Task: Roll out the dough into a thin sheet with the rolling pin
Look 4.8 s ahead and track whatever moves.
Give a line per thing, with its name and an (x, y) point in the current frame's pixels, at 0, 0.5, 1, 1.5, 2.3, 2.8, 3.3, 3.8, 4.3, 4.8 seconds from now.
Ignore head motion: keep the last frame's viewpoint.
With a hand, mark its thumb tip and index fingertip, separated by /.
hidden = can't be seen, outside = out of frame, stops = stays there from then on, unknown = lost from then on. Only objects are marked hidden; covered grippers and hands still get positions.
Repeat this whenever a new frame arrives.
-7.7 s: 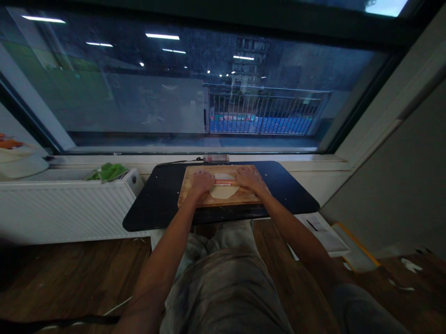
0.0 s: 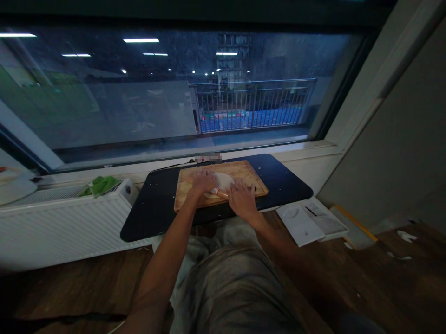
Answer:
wooden rolling pin with red label: (219, 192) (221, 185) (220, 189) (219, 183) (219, 183) (220, 187) (219, 185) (219, 185) (218, 183) (217, 181)
right hand: (228, 189)/(229, 186) (234, 172)/(233, 171) (236, 183)/(235, 178) (234, 175)/(235, 165) (236, 174)/(236, 171) (237, 181)/(235, 178) (236, 174)/(235, 172) (236, 178)/(236, 176) (233, 173)/(232, 171) (230, 169)/(228, 165)

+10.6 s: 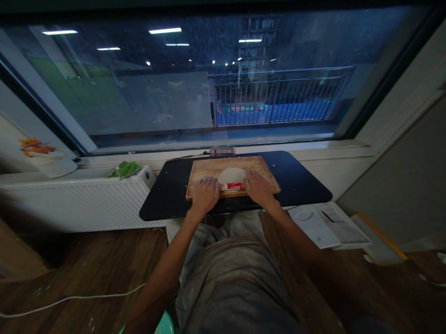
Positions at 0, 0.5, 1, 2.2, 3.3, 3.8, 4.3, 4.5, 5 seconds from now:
pale flat dough sheet: (233, 180) (233, 180) (233, 180) (233, 180) (223, 179) (217, 183) (223, 183) stops
left hand: (218, 183)/(218, 182) (218, 182)/(217, 182) (220, 182)/(218, 180) (228, 195)/(229, 191) (214, 174)/(210, 176) (211, 169)/(210, 171) (227, 172)/(232, 170) (228, 172)/(232, 169) (225, 172)/(226, 173)
right hand: (245, 178)/(244, 172) (244, 177)/(243, 172) (242, 172)/(240, 171) (239, 172)/(236, 166) (235, 163)/(236, 162) (220, 165)/(220, 167) (225, 193)/(228, 179) (227, 192)/(228, 179) (240, 192)/(237, 180)

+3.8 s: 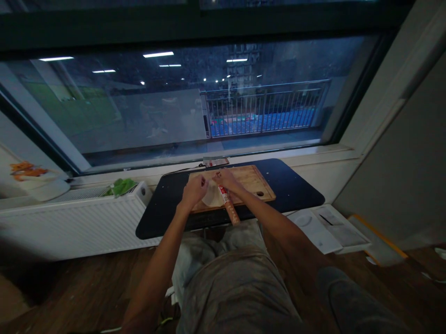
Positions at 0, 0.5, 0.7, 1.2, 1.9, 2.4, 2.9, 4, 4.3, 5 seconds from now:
wooden rolling pin with red label: (226, 198) (225, 195) (225, 194) (230, 191) (231, 189) (222, 195) (221, 188) (221, 182) (220, 182) (221, 189)
left hand: (207, 181)/(206, 183) (223, 182)/(228, 180) (224, 182)/(229, 179) (222, 182)/(223, 184) (219, 177)/(216, 178) (207, 182)/(202, 184) (209, 179)/(206, 175) (209, 178)/(206, 176) (213, 181)/(210, 181) (209, 186)/(206, 184)
right hand: (216, 175)/(216, 178) (223, 203)/(225, 189) (224, 203)/(225, 189) (237, 201)/(234, 189) (247, 197)/(240, 187) (237, 198)/(230, 190) (232, 175)/(232, 174) unknown

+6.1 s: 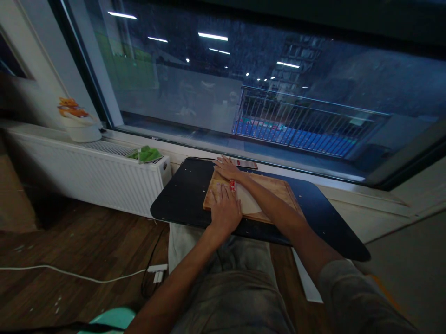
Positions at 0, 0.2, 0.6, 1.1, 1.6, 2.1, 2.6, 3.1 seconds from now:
wooden rolling pin with red label: (231, 186) (235, 189) (238, 193) (238, 190) (239, 200) (239, 197) (241, 199) (243, 207)
left hand: (236, 199)/(228, 186) (231, 199)/(225, 186) (224, 183)/(218, 176) (224, 183)/(223, 184) (223, 196)/(221, 197) (223, 188)/(222, 185) (224, 192)/(223, 189) (225, 200)/(224, 192)
right hand: (215, 167)/(212, 161) (229, 171)/(226, 163) (248, 192)/(247, 183) (250, 186)/(250, 181) (253, 201)/(254, 190) (254, 194)/(253, 186) (261, 197)/(258, 192) (266, 214)/(262, 201)

